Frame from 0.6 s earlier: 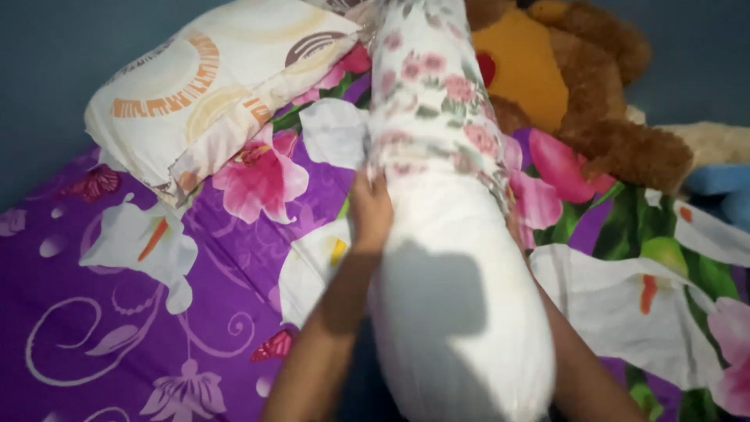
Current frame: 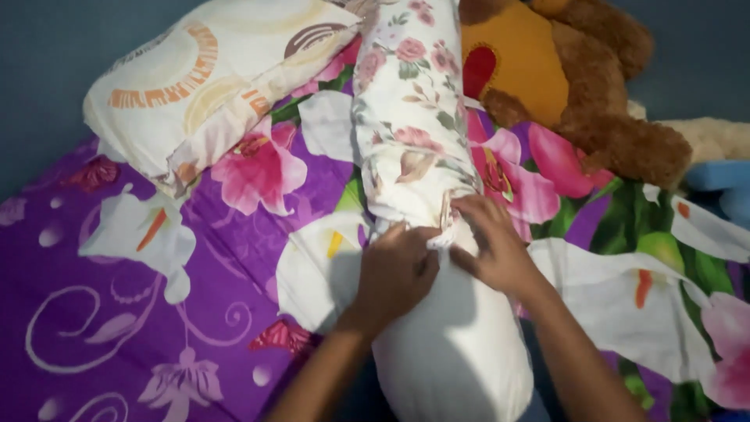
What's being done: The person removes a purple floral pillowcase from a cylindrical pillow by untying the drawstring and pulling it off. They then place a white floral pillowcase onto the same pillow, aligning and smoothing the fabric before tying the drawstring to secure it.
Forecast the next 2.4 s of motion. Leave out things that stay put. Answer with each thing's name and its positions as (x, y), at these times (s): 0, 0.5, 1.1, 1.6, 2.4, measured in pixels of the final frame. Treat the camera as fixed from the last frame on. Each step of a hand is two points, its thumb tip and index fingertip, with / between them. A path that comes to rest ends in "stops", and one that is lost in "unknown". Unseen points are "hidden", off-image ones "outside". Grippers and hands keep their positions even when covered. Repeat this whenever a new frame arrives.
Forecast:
white cylindrical pillow: (448, 328) (455, 367) (454, 326) (453, 320) (449, 372)
white floral pillowcase: (412, 117) (409, 157) (451, 115) (459, 126) (462, 154)
left hand: (436, 254)/(436, 234) (429, 311)/(425, 292) (507, 245)/(498, 227) (504, 289)/(505, 285) (417, 251)/(424, 250)
right hand: (453, 255)/(455, 212) (463, 278)/(469, 267) (524, 279)/(526, 267) (516, 238)/(516, 229) (487, 297)/(510, 313)

